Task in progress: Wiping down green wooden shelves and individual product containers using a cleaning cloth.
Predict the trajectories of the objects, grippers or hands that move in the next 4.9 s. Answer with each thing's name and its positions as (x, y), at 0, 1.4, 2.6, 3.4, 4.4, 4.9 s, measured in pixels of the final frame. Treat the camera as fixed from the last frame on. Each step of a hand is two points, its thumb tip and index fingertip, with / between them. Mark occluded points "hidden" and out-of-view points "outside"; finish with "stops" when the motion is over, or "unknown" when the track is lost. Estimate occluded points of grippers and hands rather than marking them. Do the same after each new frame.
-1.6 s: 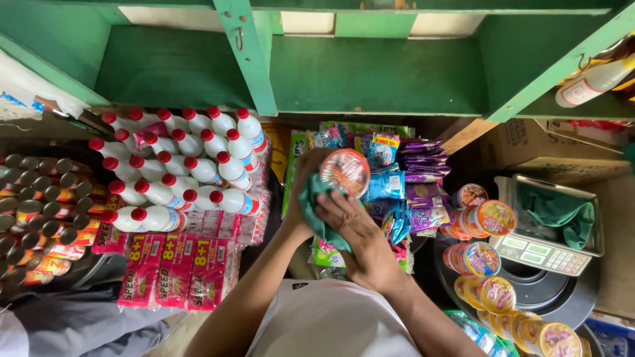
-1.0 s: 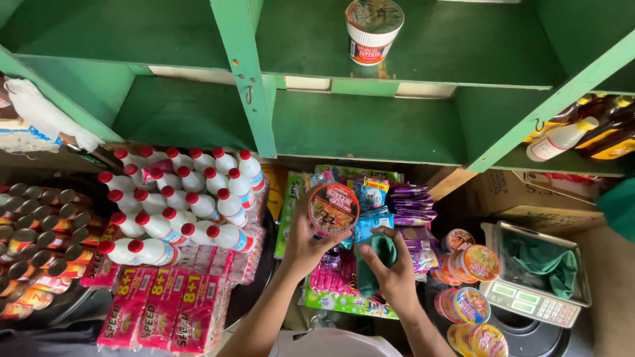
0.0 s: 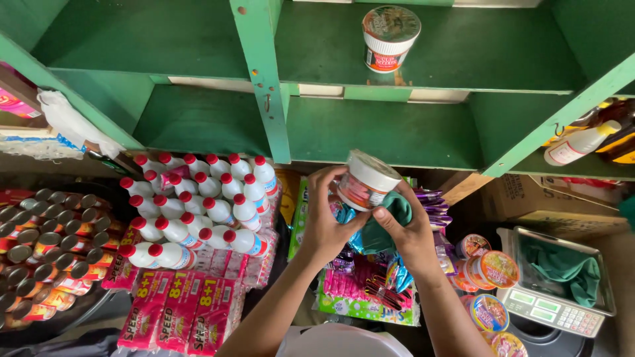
green cleaning cloth: (385, 222) (419, 52) (414, 56) (420, 54) (414, 64) (424, 186)
red and white noodle cup: (367, 181) (399, 6) (402, 7) (409, 6) outside (379, 2)
red and white noodle cup: (389, 40) (389, 40) (389, 40) (389, 40) (391, 45) (374, 49)
left hand: (370, 210)/(342, 167) (392, 39)/outside (388, 43)/(367, 14) (387, 51)/(370, 15) (383, 60)/(363, 12) (369, 63)/(345, 17)
right hand: (379, 209)/(389, 179) (400, 40)/(416, 10) (402, 40)/(420, 17) (407, 41)/(425, 22) (413, 47)/(438, 27) (439, 172)/(431, 156)

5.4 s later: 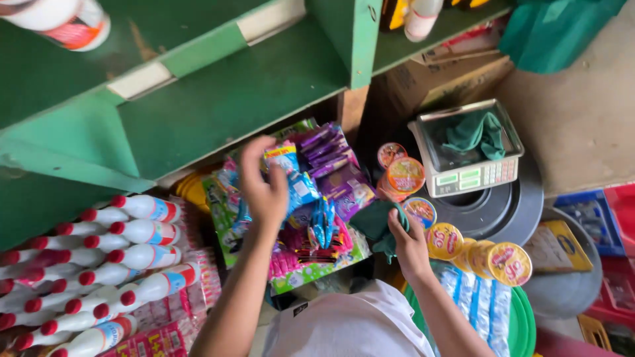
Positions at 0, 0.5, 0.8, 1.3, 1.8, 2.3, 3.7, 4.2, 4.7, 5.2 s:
green cleaning cloth: (378, 225) (402, 226) (403, 226) (393, 215) (278, 191) (180, 220) (199, 209) (229, 196) (205, 214) (197, 252)
red and white noodle cup: (391, 156) (391, 156) (380, 147) (360, 109) (277, 202) hidden (216, 216) (214, 208) (220, 203) (221, 191)
left hand: (272, 161)/(267, 142) (368, 147)/(387, 129) (378, 161)/(382, 138) (367, 127)/(355, 96) (261, 203)/(266, 182) (187, 214)/(214, 190) (157, 219)/(201, 186) (151, 224)/(205, 186) (196, 213)/(224, 183) (205, 206)/(240, 194)
right hand: (391, 210)/(378, 196) (413, 225)/(412, 204) (411, 226)/(407, 207) (399, 220)/(397, 198) (282, 201)/(282, 160) (203, 243)/(175, 205) (208, 220)/(199, 183) (246, 200)/(232, 194) (219, 233)/(223, 187) (223, 266)/(207, 228)

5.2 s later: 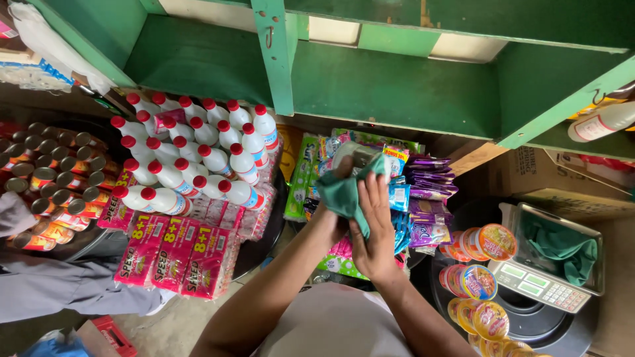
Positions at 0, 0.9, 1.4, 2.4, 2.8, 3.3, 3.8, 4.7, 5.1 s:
green cleaning cloth: (345, 193) (365, 189) (372, 181) (396, 208) (375, 220) (382, 208) (400, 187) outside outside
red and white noodle cup: (351, 159) (351, 181) (353, 194) (340, 172) (344, 180) (369, 169) (381, 145) outside outside
left hand: (344, 163)/(374, 171) (361, 205)/(359, 161) (365, 216)/(357, 169) (353, 200)/(328, 147) (347, 198)/(336, 158) (354, 198)/(343, 152) (371, 182)/(350, 134) outside outside
right hand: (357, 217)/(368, 181) (366, 229)/(366, 190) (373, 209)/(379, 171) (413, 203)/(409, 197) (365, 207)/(372, 183) (392, 185)/(389, 170) (382, 172)/(400, 142) outside outside

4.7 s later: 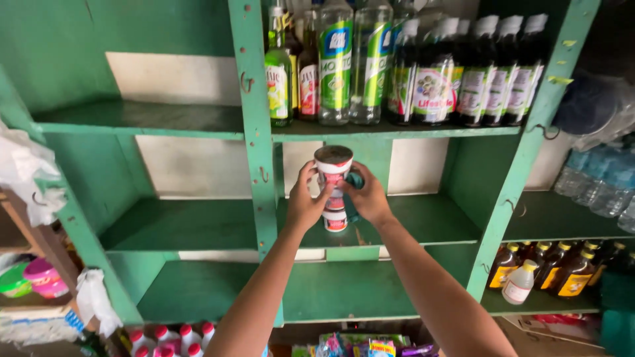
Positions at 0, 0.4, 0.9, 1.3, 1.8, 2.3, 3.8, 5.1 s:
green cleaning cloth: (353, 193) (350, 195) (355, 199) (353, 220) (340, 214) (330, 210) (392, 318) outside
red and white noodle cup: (334, 200) (334, 200) (334, 200) (338, 188) (321, 185) (312, 183) (313, 179) hidden
red and white noodle cup: (335, 220) (335, 220) (335, 220) (340, 210) (326, 206) (316, 200) (322, 198) hidden
red and white noodle cup: (333, 167) (337, 167) (341, 167) (337, 161) (319, 158) (310, 159) (311, 155) hidden
left hand: (333, 185)/(314, 160) (336, 186)/(320, 165) (339, 188)/(321, 168) (338, 223)/(320, 196) (320, 215)/(302, 193) (314, 210)/(288, 192) (323, 207)/(308, 190) outside/(518, 356)
right hand: (339, 183)/(348, 163) (342, 184)/(350, 173) (344, 187)/(361, 169) (342, 211)/(354, 193) (326, 208)/(337, 191) (318, 204)/(329, 187) (401, 302)/(386, 293) outside

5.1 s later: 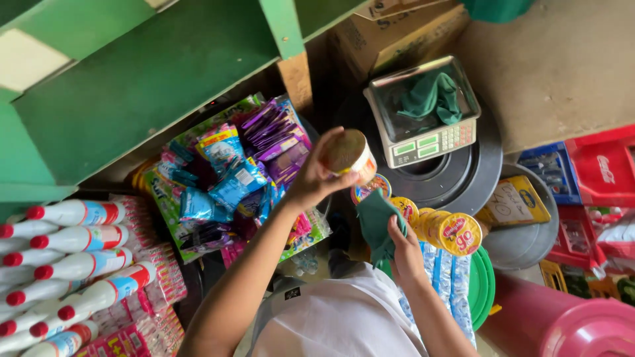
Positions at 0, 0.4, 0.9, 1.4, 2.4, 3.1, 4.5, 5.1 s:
green cleaning cloth: (377, 224) (256, 192) (131, 239) (113, 247) (106, 268) (191, 201) (147, 247) (234, 163)
orange and white noodle cup: (348, 156) (217, 211) (68, 271) hidden hidden (65, 306) (85, 262) (69, 308)
left hand: (355, 178)/(340, 129) (250, 185)/(262, 164) (139, 212)/(175, 189) (113, 225)/(168, 187) (145, 222)/(170, 196) (125, 230)/(178, 198) (151, 211)/(200, 187) (201, 239)/(130, 214)
right hand: (394, 218)/(383, 209) (262, 224)/(260, 182) (145, 277)/(132, 229) (129, 281)/(111, 232) (134, 298)/(110, 259) (198, 226)/(186, 215) (171, 257)/(131, 228) (242, 199)/(239, 187)

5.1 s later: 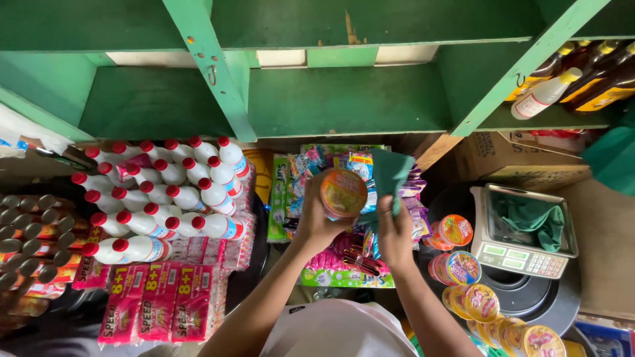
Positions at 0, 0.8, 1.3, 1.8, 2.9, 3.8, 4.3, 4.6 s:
green cleaning cloth: (391, 177) (343, 187) (333, 198) (386, 222) (352, 238) (367, 44) (361, 47) (396, 143)
orange and white noodle cup: (342, 193) (338, 209) (330, 200) (321, 191) (324, 206) outside outside (355, 4)
left hand: (358, 213)/(332, 169) (358, 222)/(343, 182) (352, 228)/(346, 188) (336, 212)/(312, 171) (306, 194)/(331, 192) (335, 38)/outside (340, 35)/outside (356, 40)/(335, 1)
right hand: (384, 204)/(379, 196) (351, 214)/(351, 178) (341, 223)/(339, 185) (401, 220)/(392, 207) (335, 230)/(344, 204) (346, 27)/outside (347, 34)/outside (382, 133)/(389, 121)

